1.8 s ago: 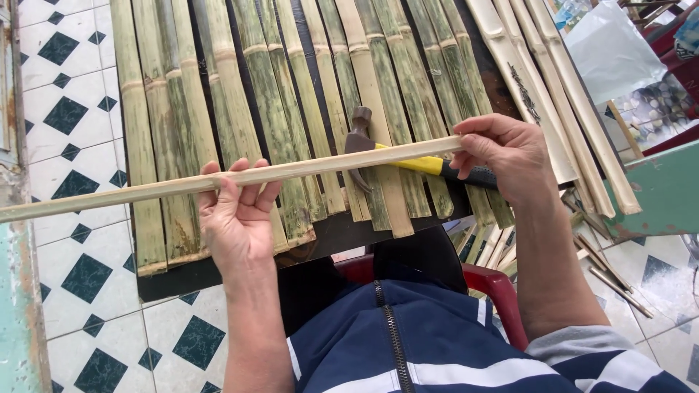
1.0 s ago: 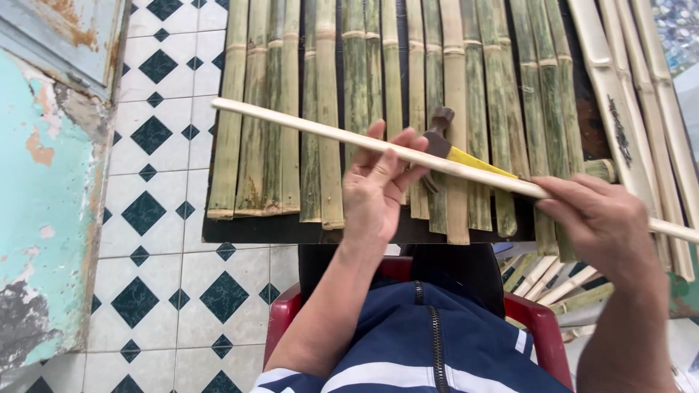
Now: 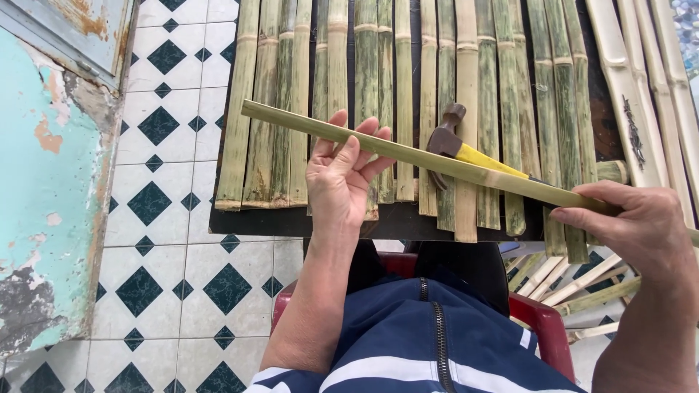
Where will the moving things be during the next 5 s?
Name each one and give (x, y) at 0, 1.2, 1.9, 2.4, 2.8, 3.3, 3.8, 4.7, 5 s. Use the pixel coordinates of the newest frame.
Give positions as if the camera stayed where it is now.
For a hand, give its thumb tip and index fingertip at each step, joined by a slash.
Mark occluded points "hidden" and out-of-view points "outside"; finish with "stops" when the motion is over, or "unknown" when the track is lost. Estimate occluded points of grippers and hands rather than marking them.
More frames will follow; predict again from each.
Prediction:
narrow olive-green bamboo strip: (488, 178) (416, 174) (367, 124) (383, 96) (398, 97) (402, 95) (367, 101) (300, 144) (308, 143)
wide mottled green bamboo strip: (678, 80) (678, 80) (678, 80) outside outside outside (435, 89) (394, 147) (398, 152)
left hand: (355, 140)/(347, 115) (437, 184)/(439, 155) (449, 183)/(448, 152) (427, 160)/(432, 155) (430, 154)/(448, 161) (452, 160)/(460, 152) (439, 153)/(425, 120) (370, 155)/(353, 132) (395, 165)/(365, 128)
right hand: (558, 220)/(569, 197) (500, 205)/(506, 177) (483, 212)/(468, 189) outside outside outside (594, 213)/(596, 222) (591, 194)/(597, 190) (580, 217)/(587, 189)

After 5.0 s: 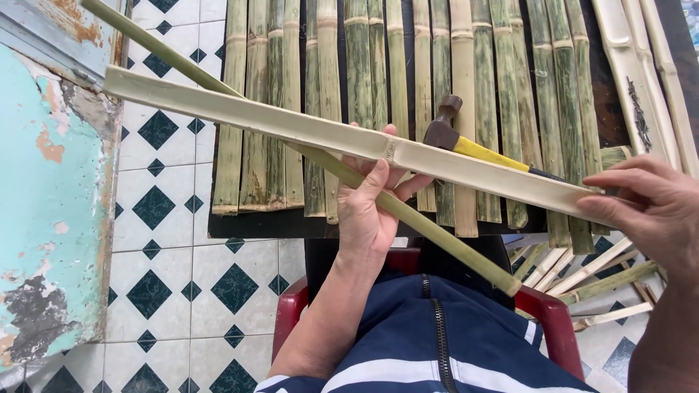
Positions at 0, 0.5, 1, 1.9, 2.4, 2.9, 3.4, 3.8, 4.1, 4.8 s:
narrow olive-green bamboo strip: (297, 145) (307, 139) (308, 133) (254, 149) (276, 149) (351, 149) (358, 147) (363, 148) (363, 149) (371, 160)
wide mottled green bamboo strip: (390, 150) (388, 151) (404, 148) (392, 132) (410, 136) (431, 160) (397, 157) (393, 157) (382, 153) (386, 157)
left hand: (386, 164)/(355, 127) (398, 168)/(367, 123) (403, 163)/(362, 120) (333, 144)/(293, 128) (361, 145)/(332, 128) (440, 175)/(433, 149) (445, 181)/(427, 136) (447, 182)/(461, 171) (432, 177)/(430, 167) (428, 171)/(433, 162)
right hand: (582, 207)/(588, 178) (540, 226)/(521, 193) (522, 218)/(508, 217) (618, 221)/(611, 183) (587, 212)/(605, 175) (518, 236)/(529, 200) (501, 235)/(487, 252) (485, 238)/(471, 246) (464, 257)/(457, 222) (458, 270)/(463, 209)

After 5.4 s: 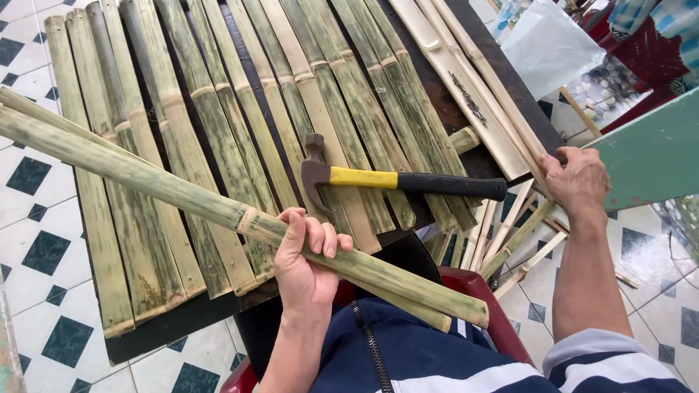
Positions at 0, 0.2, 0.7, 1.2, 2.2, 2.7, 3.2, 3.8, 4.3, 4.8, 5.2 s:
narrow olive-green bamboo strip: (197, 194) (209, 187) (224, 190) (176, 196) (269, 223) (270, 199) (257, 210) (262, 206) stops
wide mottled green bamboo strip: (247, 221) (252, 218) (256, 214) (219, 218) (293, 236) (308, 236) (297, 246) stops
pale yellow-green bamboo strip: (481, 63) (484, 65) (486, 37) (358, 138) (316, 270) (328, 273) (329, 284) (331, 286) (326, 290) stops
left hand: (297, 214)/(303, 219) (298, 211)/(309, 216) (314, 212)/(313, 209) (274, 207)/(262, 182) (347, 229)/(337, 229) (357, 233)/(353, 231) (348, 248)/(344, 213) (348, 255)/(347, 218) (346, 258)/(352, 222) stops
right hand: (542, 153)/(558, 152) (540, 154)/(549, 158) (558, 141)/(556, 158) (523, 195)/(526, 208) (216, 204)/(207, 200) (213, 184)/(207, 183) (231, 186)/(221, 184) (247, 167)/(238, 176) (224, 155)/(227, 176) (208, 163)/(219, 179) (225, 157)/(218, 172)

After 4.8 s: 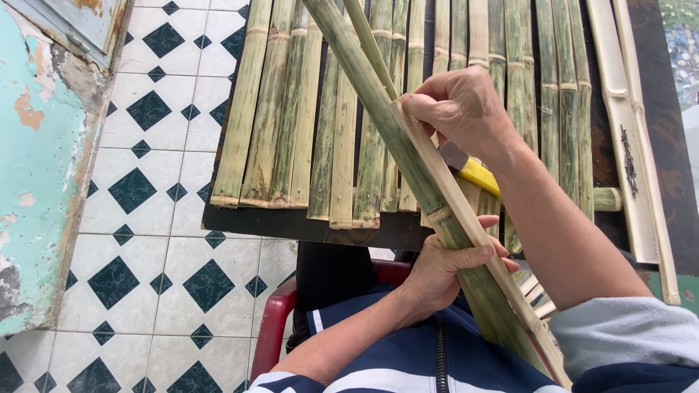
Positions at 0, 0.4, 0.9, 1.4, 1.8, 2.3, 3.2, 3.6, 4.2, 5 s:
narrow olive-green bamboo strip: (428, 162) (428, 162) (427, 161) (429, 161) (429, 162) (431, 161) (266, 144) (245, 142) (302, 126) (357, 155)
wide mottled green bamboo strip: (439, 216) (439, 216) (437, 214) (438, 214) (438, 213) (438, 213) (263, 140) (240, 147) (304, 129) (347, 146)
pale yellow-green bamboo strip: (498, 267) (497, 267) (497, 267) (498, 267) (500, 267) (500, 268) (404, 168) (391, 161) (383, 156) (382, 145)
left hand: (494, 248)/(498, 220) (493, 248)/(497, 221) (492, 247)/(497, 220) (493, 247)/(498, 223) (492, 245)/(498, 222) (492, 247)/(500, 222) (310, 131)/(294, 111) (279, 137)/(264, 115) (369, 144)/(352, 110) (403, 161)/(406, 128)
right hand: (410, 98)/(407, 118) (426, 101)/(409, 111) (421, 108)/(418, 133) (415, 103)/(418, 126) (427, 122)/(420, 136) (437, 117)/(425, 130) (623, 248)/(602, 233) (611, 258)/(627, 215) (571, 253)/(558, 260) (554, 260)/(555, 286)

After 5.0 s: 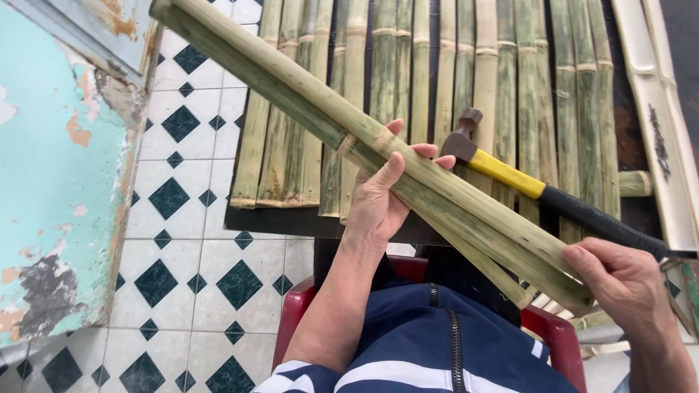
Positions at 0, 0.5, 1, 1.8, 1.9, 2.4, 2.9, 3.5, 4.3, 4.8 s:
narrow olive-green bamboo strip: (355, 153) (365, 136) (388, 132) (386, 128) (385, 130) (386, 128) (354, 128) (336, 143) (311, 134) (320, 138)
wide mottled green bamboo strip: (345, 144) (366, 141) (388, 141) (390, 142) (389, 144) (389, 144) (363, 146) (343, 159) (308, 148) (314, 144)
pale yellow-green bamboo strip: (383, 142) (398, 130) (407, 133) (408, 134) (407, 136) (408, 137) (382, 135) (366, 162) (329, 148) (338, 144)
slim dark green bamboo strip: (667, 81) (667, 81) (672, 84) (669, 87) (668, 91) (688, 56) (441, 108) (392, 148) (319, 128) (309, 130)
left hand: (398, 156)/(403, 124) (416, 158)/(413, 128) (440, 161)/(429, 152) (444, 164)/(432, 156) (443, 164)/(431, 156) (447, 165)/(437, 146) (431, 163)/(412, 141) (411, 163)/(407, 140) (370, 150)/(348, 124) (368, 144)/(341, 119)
right hand: (569, 250)/(572, 277) (588, 260)/(554, 263) outside outside outside outside (670, 260)/(656, 289) (613, 274)/(597, 303) (584, 281)/(598, 229) (591, 272)/(591, 235)

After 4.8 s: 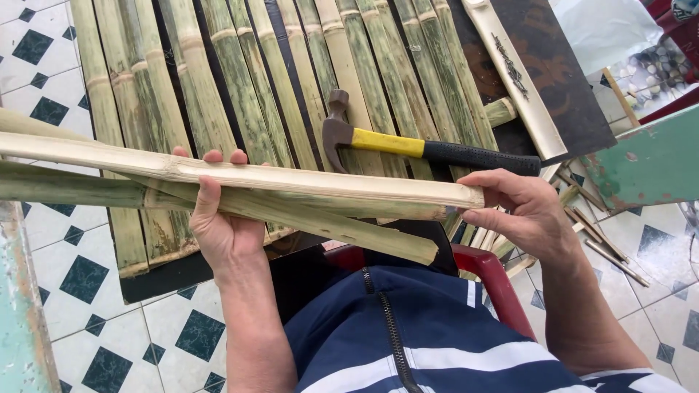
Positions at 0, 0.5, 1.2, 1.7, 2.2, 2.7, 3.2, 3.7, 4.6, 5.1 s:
narrow olive-green bamboo strip: (153, 188) (159, 184) (188, 173) (192, 161) (223, 143) (234, 139) (234, 136) (232, 132) (222, 133) (204, 141)
wide mottled green bamboo strip: (149, 196) (155, 195) (191, 190) (202, 176) (225, 155) (246, 153) (247, 152) (241, 156) (241, 153) (230, 163)
pale yellow-green bamboo strip: (180, 186) (187, 187) (223, 187) (220, 158) (246, 140) (272, 137) (275, 138) (272, 142) (271, 139) (258, 144)
slim dark green bamboo strip: (173, 168) (182, 162) (241, 157) outside outside (526, 10) outside outside (276, 49) (267, 57)
left hand: (208, 177)/(179, 154) (237, 180)/(199, 154) (274, 180)/(252, 155) (258, 171)/(253, 141) (246, 161)/(260, 128) (308, 164)/(283, 123) (312, 168)/(283, 121) (311, 174)/(275, 127) (311, 165)/(278, 127) (306, 167)/(263, 132)
right hand: (468, 219)/(460, 183) (477, 198)/(477, 230) (443, 245)/(433, 217) (522, 164)/(532, 143) (583, 140)/(595, 141) (571, 142)/(591, 137) (583, 136)/(596, 127) (487, 106)/(495, 88) (428, 86)/(434, 74) (430, 72)/(436, 50)

